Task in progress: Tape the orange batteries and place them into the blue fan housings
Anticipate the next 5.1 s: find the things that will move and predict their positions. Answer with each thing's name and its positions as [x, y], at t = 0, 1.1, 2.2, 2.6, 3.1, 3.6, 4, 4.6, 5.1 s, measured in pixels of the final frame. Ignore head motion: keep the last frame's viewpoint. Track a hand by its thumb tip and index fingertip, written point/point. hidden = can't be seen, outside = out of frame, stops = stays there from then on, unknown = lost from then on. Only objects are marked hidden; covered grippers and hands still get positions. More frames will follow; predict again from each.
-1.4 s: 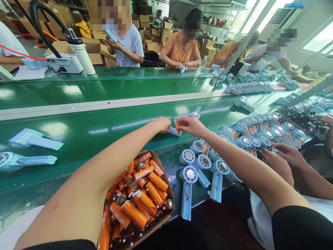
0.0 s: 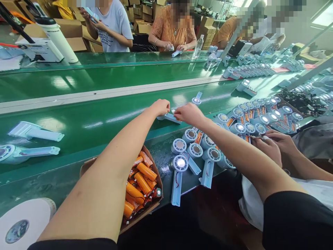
white foam tape roll: [22, 226] hidden [69, 202] [95, 190] [109, 192] [105, 192] [12, 241] [23, 228] [23, 228]
light blue fan housing: [168, 116] [183, 107] stops
light blue fan housing: [197, 99] [177, 102] [157, 150] [157, 150] [157, 150] [157, 150] [157, 150] [169, 146] [162, 115]
orange battery: hidden hidden hidden [137, 156] [131, 212] [139, 197] [288, 131] [243, 161] [242, 132]
left hand: [170, 112]/[169, 112] [130, 124]/[130, 120] [65, 240]/[50, 223] [72, 238]/[76, 225] [86, 239]/[99, 224] outside/[107, 227] outside [176, 135]/[164, 137] [158, 125]/[159, 120]
right hand: [175, 115]/[176, 117] [173, 117]/[169, 112] [129, 171]/[126, 168] [133, 148]/[127, 141] [131, 227]/[167, 186] [135, 227]/[132, 183] [265, 132]/[255, 120] [236, 164]/[249, 147] [234, 139]/[250, 125]

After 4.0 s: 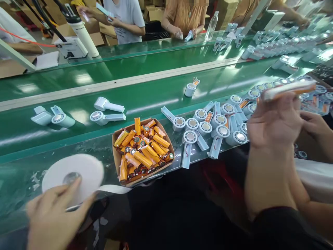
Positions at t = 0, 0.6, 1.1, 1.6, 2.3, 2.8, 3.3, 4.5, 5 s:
white foam tape roll: [73, 179] [76, 175] [76, 175] [76, 175] [76, 175] [84, 176] hidden [131, 161] [136, 165]
light blue fan housing: [175, 120] [180, 122] [174, 95] [169, 96] [189, 89] stops
orange battery: [291, 89] [248, 121] [248, 94] [176, 90] [198, 93] stops
orange battery: hidden hidden hidden hidden hidden hidden hidden [154, 152] [166, 143]
left hand: [97, 191]/[90, 173] [186, 114]/[175, 117] [169, 106]/[170, 103] [166, 95]/[168, 96] [140, 107]/[139, 107] [84, 193]/[78, 182] unknown
right hand: [271, 96]/[263, 87] [240, 128]/[255, 113] [240, 107]/[257, 92] [175, 96]/[171, 91] [188, 102]/[186, 102] [137, 169]/[129, 148] [147, 160]/[148, 146] [157, 160]/[156, 152] [162, 151]/[160, 140]

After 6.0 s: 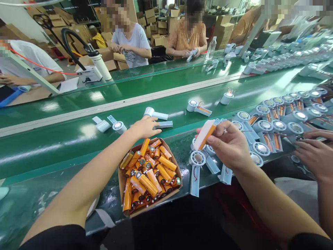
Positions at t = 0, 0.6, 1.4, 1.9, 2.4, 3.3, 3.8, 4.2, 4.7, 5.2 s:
white foam tape roll: [94, 203] [94, 203] [94, 203] [93, 212] [97, 202] [117, 198] [109, 189] [118, 206] [86, 208] [54, 211]
light blue fan housing: [160, 125] [167, 129] [169, 123] [184, 119] stops
orange battery: [205, 135] [173, 124] [177, 127] [190, 123] stops
orange battery: hidden hidden hidden hidden hidden [149, 168] [156, 168] [197, 137] [208, 147] [245, 159]
left hand: [157, 130]/[157, 128] [162, 125]/[163, 125] [110, 170]/[110, 162] [91, 232]/[85, 226] [113, 213]/[104, 198] [114, 211]/[121, 199] [107, 204]/[125, 190] [130, 208]/[124, 199] unknown
right hand: [208, 137]/[219, 135] [171, 126]/[167, 123] [172, 134]/[168, 133] outside [149, 181]/[147, 172] [148, 180]/[148, 165] [143, 195]/[144, 174] [179, 150]/[189, 133] [199, 156]/[210, 133] [245, 162]/[253, 151]

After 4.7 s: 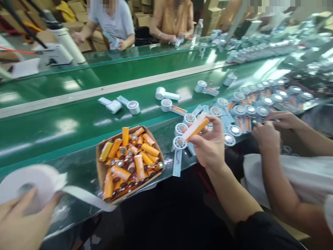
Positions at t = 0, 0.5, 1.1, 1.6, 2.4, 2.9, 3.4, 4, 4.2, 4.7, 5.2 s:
white foam tape roll: [72, 190] [37, 194] hidden hidden hidden hidden [44, 200] [95, 193] [114, 187] [132, 192] [114, 194]
light blue fan housing: [165, 94] [165, 94] [180, 92] [184, 91] [185, 87] stops
orange battery: [197, 128] [230, 136] [260, 128] [200, 72] hidden hidden [184, 93] stops
right hand: [188, 136]/[199, 114] [230, 143]/[237, 134] [247, 148]/[255, 139] [196, 78]/[197, 69] [187, 94]/[183, 93] [192, 96]/[182, 91] [198, 122]/[196, 119] [135, 197]/[132, 182] [127, 214]/[137, 206] [156, 176]/[155, 180] [117, 132]/[131, 128]

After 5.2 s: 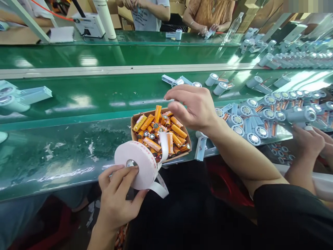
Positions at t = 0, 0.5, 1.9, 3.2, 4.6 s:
white foam tape roll: [135, 165] [117, 161] [128, 145] [140, 166] hidden
orange battery: hidden [173, 97] [191, 175] [201, 166] [190, 172]
left hand: [140, 180]/[140, 170] [129, 175]/[123, 166] [143, 167]/[138, 151] [135, 183]/[148, 177] unknown
right hand: [161, 100]/[163, 105] [173, 97]/[172, 93] [191, 188]/[192, 164] [199, 175]/[200, 155] [191, 188]/[168, 157]

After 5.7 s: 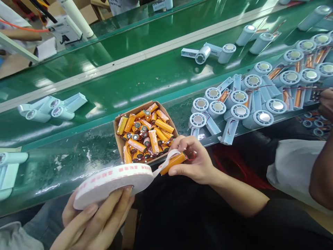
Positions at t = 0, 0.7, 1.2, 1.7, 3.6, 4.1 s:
white foam tape roll: [113, 186] [120, 172] [91, 170] stops
orange battery: [173, 163] [255, 89] [177, 166] [211, 163] hidden [219, 190]
pair of light blue fan housings: [210, 53] [210, 53] [210, 53] [210, 53] [35, 153] [55, 169]
left hand: [119, 198]/[125, 194] [128, 181]/[126, 179] [169, 176]/[158, 170] [204, 63]/[194, 78] [58, 154]/[50, 138] [70, 141]/[68, 127]
right hand: [167, 177]/[181, 153] [237, 116]/[234, 97] [177, 182]/[170, 151] [236, 185]/[205, 163] unknown

